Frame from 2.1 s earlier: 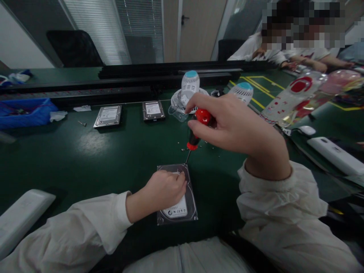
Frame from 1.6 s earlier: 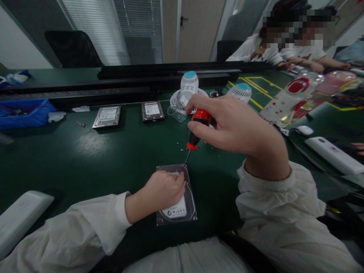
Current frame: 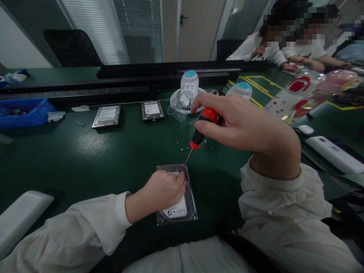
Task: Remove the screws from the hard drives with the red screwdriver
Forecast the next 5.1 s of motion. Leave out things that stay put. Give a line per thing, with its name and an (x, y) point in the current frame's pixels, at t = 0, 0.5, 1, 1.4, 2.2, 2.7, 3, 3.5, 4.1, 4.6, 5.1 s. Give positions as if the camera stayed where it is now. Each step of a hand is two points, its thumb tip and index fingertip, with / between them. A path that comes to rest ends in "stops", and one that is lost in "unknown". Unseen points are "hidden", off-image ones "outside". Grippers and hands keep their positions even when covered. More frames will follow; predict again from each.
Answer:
red and black screwdriver: (200, 132) (200, 132) (200, 131) (199, 132) (195, 128) (194, 123) (191, 118) (193, 119) stops
grey hard drive with white label: (176, 193) (176, 193) (176, 193) (176, 193) (176, 193) (173, 181) (172, 175) stops
left hand: (185, 181)/(182, 179) (184, 181)/(181, 180) (183, 182)/(181, 180) (184, 181)/(181, 178) (182, 179)/(180, 178) (177, 166)/(173, 167) (175, 161)/(171, 163) (177, 163)/(176, 155) stops
right hand: (196, 125)/(192, 118) (192, 125)/(196, 121) (199, 126)/(193, 112) (195, 127)/(196, 122) (185, 120)/(188, 109) (189, 117)/(187, 105) (185, 111)/(187, 97) (191, 112)/(190, 107) (188, 110)/(193, 111) (196, 114)/(190, 102) (188, 114)/(190, 108)

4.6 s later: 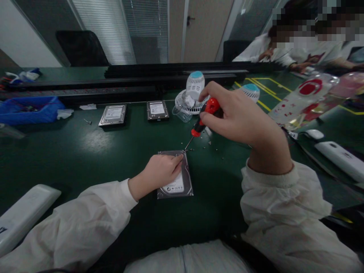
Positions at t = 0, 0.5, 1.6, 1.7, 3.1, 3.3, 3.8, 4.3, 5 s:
right hand: (202, 115)/(197, 103) (195, 115)/(197, 109) (198, 111)/(197, 109) (201, 112)/(195, 107) (200, 111)/(198, 106) (200, 113)/(197, 105) (199, 112)/(198, 109) (202, 113)/(196, 107) (201, 112)/(194, 93)

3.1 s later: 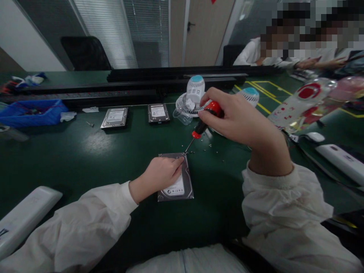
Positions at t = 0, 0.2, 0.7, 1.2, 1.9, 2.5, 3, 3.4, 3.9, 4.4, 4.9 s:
right hand: (200, 115)/(199, 110) (200, 117)/(197, 108) (199, 116)/(198, 112) (202, 116)/(196, 110) (201, 115)/(194, 97) (194, 111)/(199, 105) (195, 113)/(199, 109) (199, 114)/(196, 107) (195, 114)/(194, 106) (196, 110)/(196, 98) (204, 113)/(199, 101)

